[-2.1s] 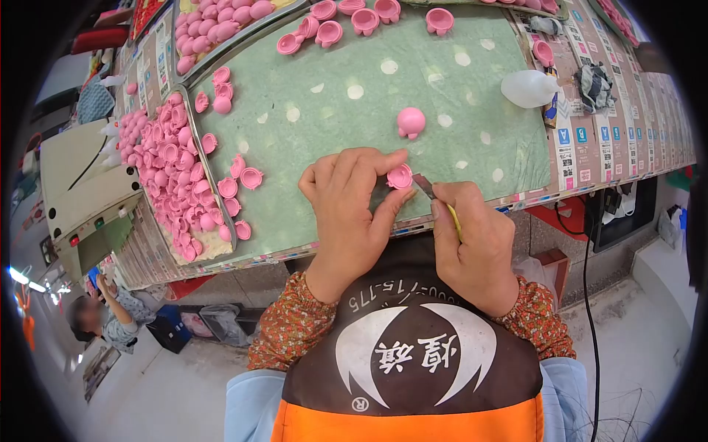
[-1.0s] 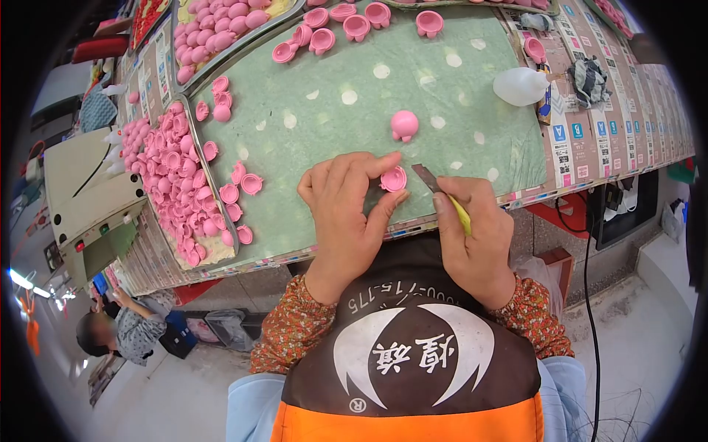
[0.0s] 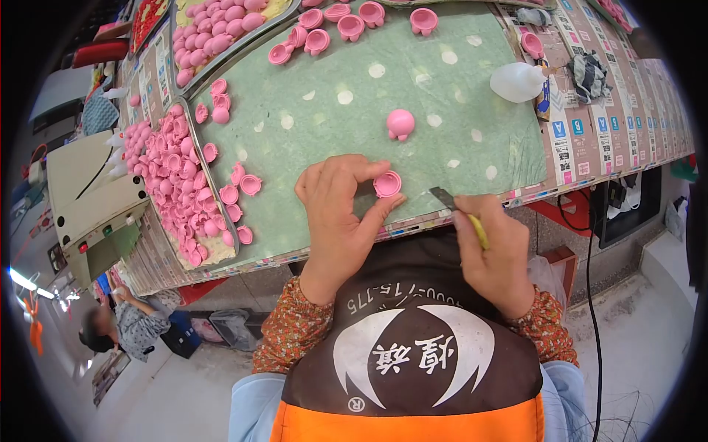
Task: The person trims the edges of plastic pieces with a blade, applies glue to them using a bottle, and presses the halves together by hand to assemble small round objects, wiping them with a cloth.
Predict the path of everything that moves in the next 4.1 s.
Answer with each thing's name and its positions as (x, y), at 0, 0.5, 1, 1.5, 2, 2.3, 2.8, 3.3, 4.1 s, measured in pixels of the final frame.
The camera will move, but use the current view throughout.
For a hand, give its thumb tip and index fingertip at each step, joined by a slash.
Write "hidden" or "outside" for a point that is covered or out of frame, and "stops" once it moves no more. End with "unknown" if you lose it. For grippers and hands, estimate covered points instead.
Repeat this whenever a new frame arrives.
yellow-handled knife: (461, 212) (453, 207) (455, 204) (452, 223) (456, 238) (490, 217) (461, 218) (439, 209) (413, 195)
left hand: (397, 201)/(384, 168) (399, 197)/(383, 167) (401, 196)/(385, 165) (410, 219)/(407, 197) (403, 220)/(405, 209) (379, 220)/(379, 215) (387, 209)/(371, 174) (402, 201)/(389, 171) (401, 200)/(392, 173)
right hand: (458, 219)/(458, 204) (452, 212)/(456, 196) (455, 205)/(457, 193) (455, 227)/(459, 212) (453, 245)/(458, 226) (508, 226)/(508, 213) (457, 219)/(460, 198) (435, 211)/(436, 194) (424, 216)/(421, 198)

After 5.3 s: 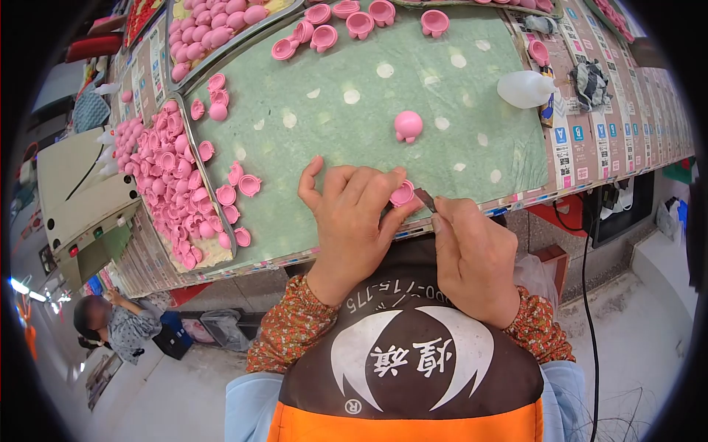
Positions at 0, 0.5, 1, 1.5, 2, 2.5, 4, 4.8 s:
yellow-handled knife: (428, 202) (424, 196) (444, 209) (447, 216) (426, 197) (428, 193) (477, 208) (440, 216)
right hand: (441, 221)/(441, 206) (436, 215)/(436, 203) (442, 214)/(452, 198) (443, 222)/(449, 207) (440, 218)/(440, 204) (441, 211)/(444, 198) (480, 219)/(483, 203) (441, 227)/(443, 205)

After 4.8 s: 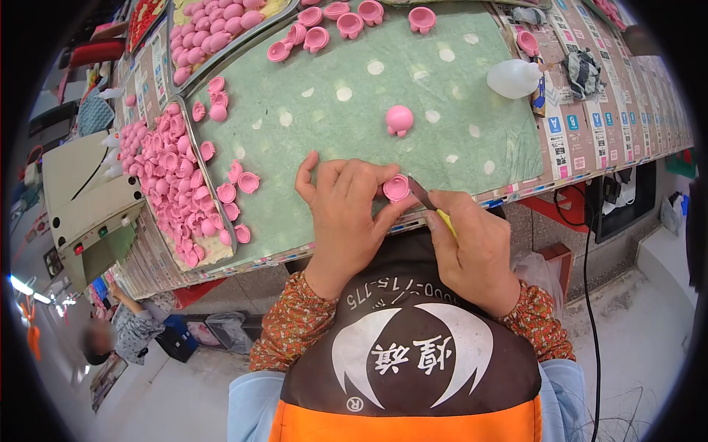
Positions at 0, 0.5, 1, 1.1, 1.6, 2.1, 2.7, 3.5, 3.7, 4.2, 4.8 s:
yellow-handled knife: (433, 207) (434, 206) (416, 189) (423, 173) (433, 206) (424, 200) (437, 205) (440, 202) (437, 207) (435, 191) (440, 202)
right hand: (435, 218)/(435, 196) (432, 216)/(438, 197) (426, 211)/(426, 194) (428, 207)/(428, 188) (430, 215)/(434, 195) (424, 208)/(429, 190) (434, 212)/(439, 193) (435, 209)/(443, 190) (431, 215)/(437, 195) (426, 203)/(438, 183) (434, 210)/(441, 192)

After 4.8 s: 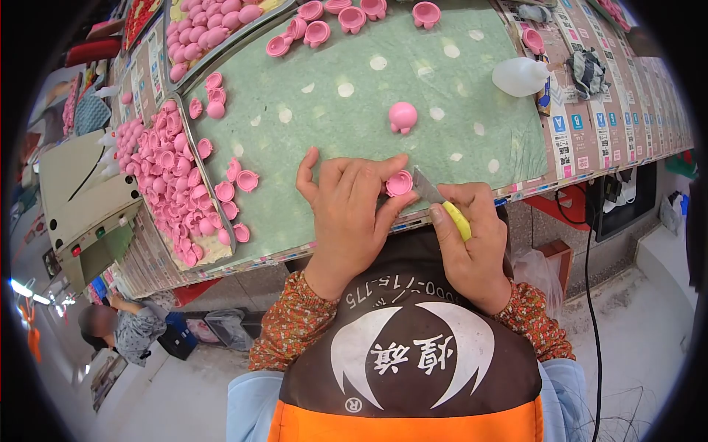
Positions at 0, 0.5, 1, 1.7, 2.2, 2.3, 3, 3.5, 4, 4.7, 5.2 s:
yellow-handled knife: (444, 201) (438, 198) (451, 190) (450, 168) (444, 151) stops
pink plastic half shell: (398, 183) (398, 182) (397, 182) (362, 201) (347, 221) (347, 224) (358, 238) (334, 232) (328, 231) (325, 235) (327, 249)
left hand: (411, 196)/(402, 161) (410, 195)/(402, 159) (408, 194)/(401, 161) (388, 219)/(355, 183) (379, 235)/(336, 207) (379, 237)/(337, 211) (368, 237)/(351, 232) (365, 244)/(318, 219) (360, 243)/(313, 217) (352, 237)/(314, 224) (343, 227)/(313, 233)
right hand: (438, 209)/(445, 191) (430, 208)/(438, 187) (443, 198)/(451, 180) (457, 176)/(460, 156) (457, 166)/(458, 140) (427, 192)/(419, 176) (370, 227)/(372, 225) (372, 218)/(372, 224) (348, 218)/(353, 234) (342, 238)/(334, 239) (325, 262)/(322, 237)

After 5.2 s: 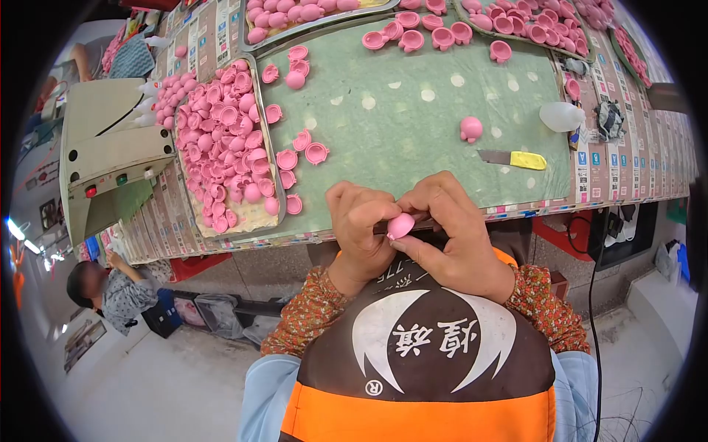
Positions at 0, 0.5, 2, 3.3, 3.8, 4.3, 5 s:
pink plastic half shell: (400, 225) (412, 199) (399, 199) (411, 222) (412, 227) (416, 230) (419, 232)
pink plastic half shell with feet: (471, 128) (471, 128) (465, 126) (426, 219) (427, 225) (430, 228) (432, 231)
left hand: (410, 211)/(392, 209) (425, 233)/(419, 181) (391, 216)/(398, 174) (411, 240)/(404, 206) (414, 249)/(405, 216) (417, 250)/(408, 218) (419, 253)/(411, 224)
right hand: (399, 236)/(405, 211) (432, 201)/(432, 189) (461, 127)/(469, 116) (429, 236)/(424, 202) (431, 238)/(427, 212) (434, 241)/(432, 210) (435, 247)/(432, 218)

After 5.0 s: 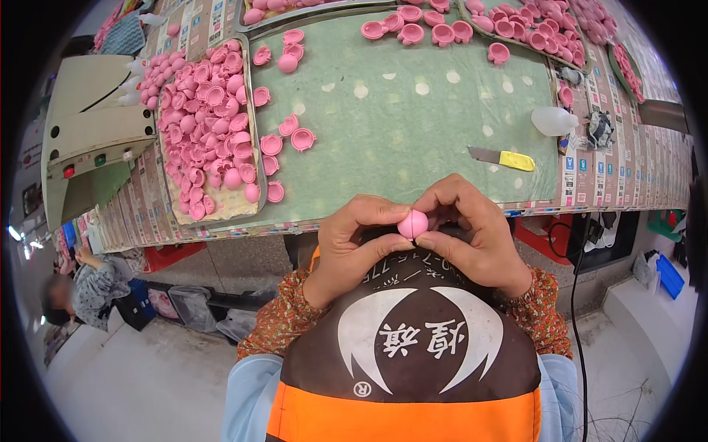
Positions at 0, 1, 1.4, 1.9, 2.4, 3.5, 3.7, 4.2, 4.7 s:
pink plastic half shell with feet: (419, 224) (419, 224) (423, 216) (407, 212) (411, 223) (411, 214) (415, 211) (412, 220) (408, 222)
left hand: (405, 247)/(399, 217) (402, 240)/(398, 212) (406, 240)/(408, 205) (409, 236)/(403, 200) (410, 245)/(405, 214) (406, 234)/(399, 202) (401, 223)/(398, 196) (397, 221)/(394, 204) (394, 228)/(390, 208)
right hand: (424, 240)/(421, 211) (422, 240)/(420, 213) (420, 233)/(423, 207) (416, 231)/(423, 200) (420, 237)/(421, 214) (414, 230)/(416, 204) (413, 225)/(415, 198) (413, 240)/(412, 209) (412, 237)/(404, 211)

